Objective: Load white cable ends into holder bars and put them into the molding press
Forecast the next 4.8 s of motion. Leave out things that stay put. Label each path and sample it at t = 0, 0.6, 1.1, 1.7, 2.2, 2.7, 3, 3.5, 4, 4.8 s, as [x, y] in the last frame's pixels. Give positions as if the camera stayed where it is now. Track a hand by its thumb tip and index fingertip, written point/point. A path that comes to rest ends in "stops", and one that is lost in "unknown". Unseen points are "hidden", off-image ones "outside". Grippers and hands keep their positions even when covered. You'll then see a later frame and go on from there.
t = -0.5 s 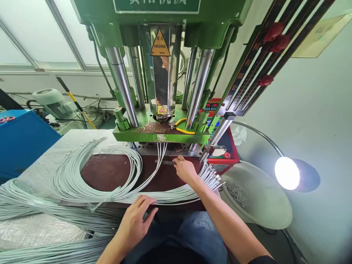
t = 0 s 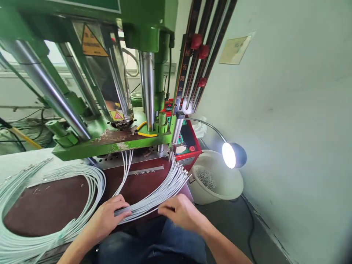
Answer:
metal holder bar: [149, 171] [149, 171] [149, 171] [149, 171] [149, 171] [143, 171] [161, 175] [168, 179] [165, 183] [160, 182]
bunch of four white cables: hidden [139, 193] [138, 192] [172, 205] [169, 217] [159, 219] [159, 218] [163, 220] [165, 222] [162, 227]
left hand: [131, 212]/[130, 215] [130, 203]/[126, 210] [130, 203]/[126, 212] [177, 212]/[181, 231] [175, 200]/[178, 211] [164, 199]/[163, 204] [167, 197]/[165, 205] [173, 198]/[174, 207] [176, 201]/[174, 216] [170, 199]/[169, 212]
right hand: [160, 212]/[158, 216] [136, 262]/[131, 254] [141, 227]/[142, 188] [161, 191]/[152, 196] [157, 200]/[149, 192] [146, 175]/[148, 172] [162, 184]/[163, 180] [168, 184]/[162, 184] [167, 185]/[160, 181] [164, 188]/[157, 179]

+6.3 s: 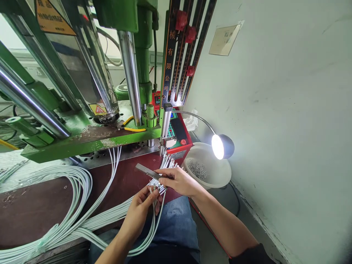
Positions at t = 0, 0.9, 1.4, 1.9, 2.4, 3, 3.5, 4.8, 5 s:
left hand: [161, 191]/[160, 200] [160, 187]/[159, 198] [162, 186]/[158, 197] [155, 187]/[153, 195] [157, 187]/[152, 198] [147, 186]/[148, 180] [147, 186]/[151, 188] [158, 200]/[163, 200] [153, 213]/[159, 225]

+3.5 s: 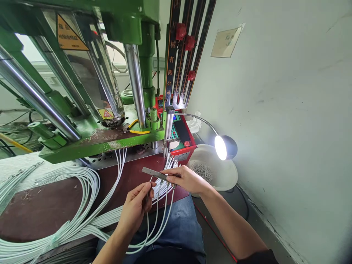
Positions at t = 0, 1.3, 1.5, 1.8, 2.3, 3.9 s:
metal holder bar: [160, 175] [156, 173] [155, 176] [154, 176] [150, 175] [135, 173]
bunch of four white cables: [158, 214] [160, 211] [157, 213] [159, 213] [158, 210] [155, 201]
left hand: [151, 185]/[155, 188] [162, 199]/[167, 200] [158, 212]/[164, 224] [163, 220]/[163, 228] [159, 215]/[159, 228] [118, 165]/[123, 166]
right hand: [167, 180]/[159, 176] [163, 178]/[155, 173] [163, 179]/[155, 174] [163, 179]/[155, 176] [159, 178]/[151, 175] [128, 144]/[129, 150]

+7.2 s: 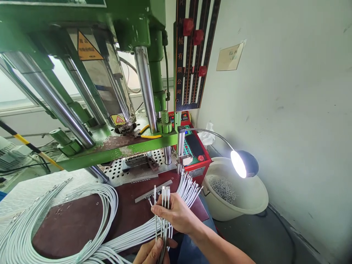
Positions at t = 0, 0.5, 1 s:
bunch of four white cables: [163, 224] [152, 220] hidden
right hand: [150, 209]/[162, 217] [155, 205]/[153, 210] [159, 189]/[159, 189]

